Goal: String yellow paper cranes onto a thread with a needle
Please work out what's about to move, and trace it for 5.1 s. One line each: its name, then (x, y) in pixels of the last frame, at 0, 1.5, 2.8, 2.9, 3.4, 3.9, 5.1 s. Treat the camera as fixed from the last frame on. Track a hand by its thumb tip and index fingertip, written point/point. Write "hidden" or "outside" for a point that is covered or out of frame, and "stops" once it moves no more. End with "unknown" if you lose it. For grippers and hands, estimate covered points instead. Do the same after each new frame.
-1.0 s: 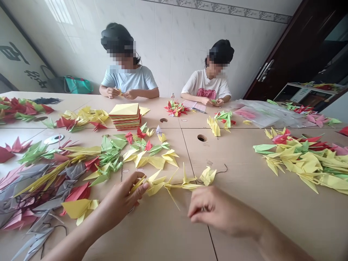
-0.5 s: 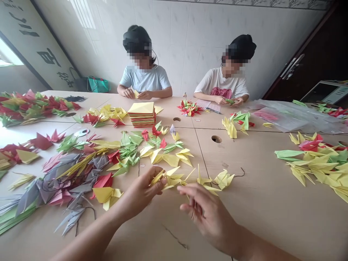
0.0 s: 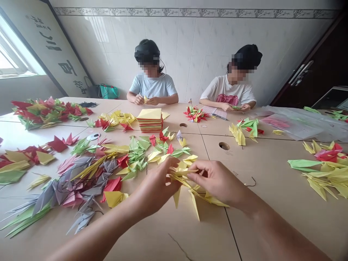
string of yellow paper cranes: (188, 183) (190, 179) (189, 177) (188, 177) (189, 176) (191, 184) (192, 188)
left hand: (180, 182)/(181, 168) (185, 174)/(182, 164) (176, 164)/(178, 157) (176, 163)/(177, 157) (185, 171)/(176, 152) (185, 176)/(178, 157) (190, 186)/(186, 166)
right hand: (186, 174)/(186, 182) (185, 168)/(182, 171) (192, 182)/(186, 181) (192, 176)/(187, 181) (192, 166)/(192, 172) (187, 179)/(194, 183) (186, 188)/(195, 188)

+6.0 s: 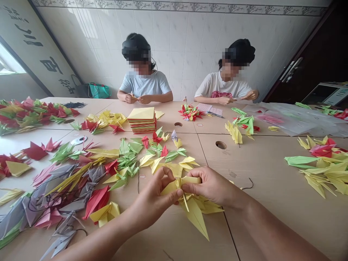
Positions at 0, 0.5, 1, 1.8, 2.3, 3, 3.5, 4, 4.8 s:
string of yellow paper cranes: (188, 194) (188, 194) (185, 194) (186, 195) (185, 195) (181, 191) (181, 187) (180, 180) (184, 189)
left hand: (185, 188)/(175, 184) (184, 188)/(179, 187) (180, 182)/(175, 183) (181, 186)/(180, 192) (186, 192)/(179, 192) (180, 183)/(171, 184) (177, 174)/(171, 179) (168, 166)/(169, 167) (182, 185)/(175, 166)
right hand: (179, 190)/(184, 193) (182, 188)/(189, 187) (189, 187)/(179, 181) (189, 182)/(185, 189) (188, 183)/(185, 191) (184, 185)/(179, 188) (197, 174)/(192, 180) (190, 180)/(192, 188) (182, 183)/(182, 189)

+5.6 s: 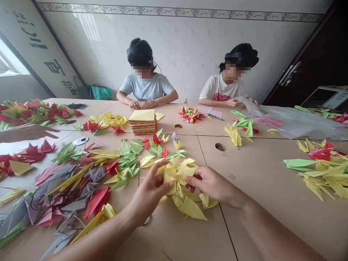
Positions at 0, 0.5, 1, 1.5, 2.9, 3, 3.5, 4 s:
left hand: (178, 178)/(171, 163) (175, 176)/(169, 163) (177, 177)/(170, 164) (172, 176)/(170, 160) (182, 184)/(177, 167) (181, 184)/(177, 166) (175, 176)/(171, 165) (186, 200)/(173, 163)
right hand: (183, 177)/(188, 188) (190, 199)/(187, 194) (186, 209)/(189, 203) (187, 182)/(183, 183) (178, 180)/(181, 186) (177, 181)/(183, 187) (193, 200)/(194, 195) (190, 181)/(190, 188)

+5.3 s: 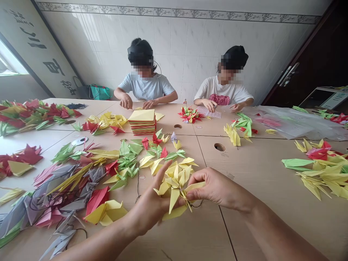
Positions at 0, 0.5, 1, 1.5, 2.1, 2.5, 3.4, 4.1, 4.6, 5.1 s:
string of yellow paper cranes: (177, 187) (176, 187) (176, 188) (181, 189) (195, 205) (196, 195) (207, 198) (205, 194) (211, 197) (208, 197)
left hand: (188, 200)/(169, 163) (187, 200)/(170, 161) (186, 198)/(170, 160) (182, 194)/(172, 163) (176, 214)/(171, 179) (163, 203)/(162, 178) (158, 199)/(163, 176) (154, 195)/(160, 179) (182, 199)/(187, 181) (191, 202)/(194, 180)
right hand: (184, 198)/(189, 197) (184, 193)/(193, 196) (187, 202)/(196, 200) (190, 201)/(194, 201) (210, 202)/(203, 205) (220, 192)/(213, 196) (245, 195)/(243, 199) (238, 189)/(235, 192) stops

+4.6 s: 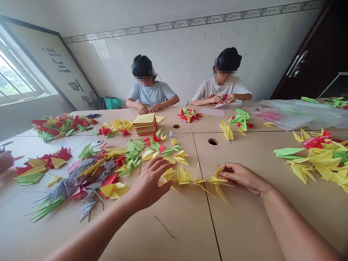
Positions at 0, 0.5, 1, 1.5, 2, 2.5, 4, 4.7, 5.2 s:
string of yellow paper cranes: (195, 179) (194, 180) (195, 177) (198, 177) (201, 176) (179, 177) (146, 159) (143, 161) (147, 162)
left hand: (170, 180)/(174, 167) (179, 183)/(182, 166) (188, 182)/(192, 164) (205, 185)/(202, 172) (208, 183)/(207, 173) (179, 162)/(185, 153) (151, 164)/(152, 161) (147, 147)/(152, 139) (148, 152)/(153, 127)
right hand: (218, 174)/(219, 177) (217, 173)/(219, 175) (217, 173)/(217, 175) (215, 173)/(217, 175) (214, 174)/(214, 172) (202, 164)/(206, 172) (169, 127)/(166, 125) (147, 135)/(161, 154) (155, 127)/(157, 143)

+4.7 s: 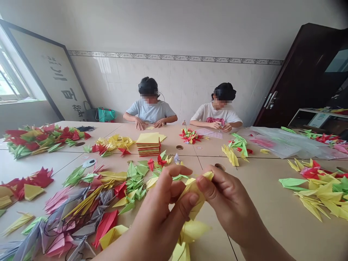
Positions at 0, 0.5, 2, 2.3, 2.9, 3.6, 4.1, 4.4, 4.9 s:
string of yellow paper cranes: (190, 210) (198, 214) (197, 193) (195, 194) (191, 193) (185, 195) (189, 201) (185, 196) (192, 192)
left hand: (195, 190)/(192, 177) (198, 199)/(193, 163) (186, 177)/(196, 173) (190, 178)/(200, 178) (196, 185)/(199, 192) (189, 177)/(193, 193) (197, 180)/(197, 196) (191, 175)/(196, 189) (187, 173)/(198, 174)
right hand: (195, 176)/(207, 198) (202, 166)/(200, 183) (237, 161)/(229, 164) (203, 169)/(202, 175) (202, 174)/(204, 178) (220, 155)/(220, 155) (252, 136)/(261, 145) (227, 147)/(236, 127) (206, 162)/(204, 171)

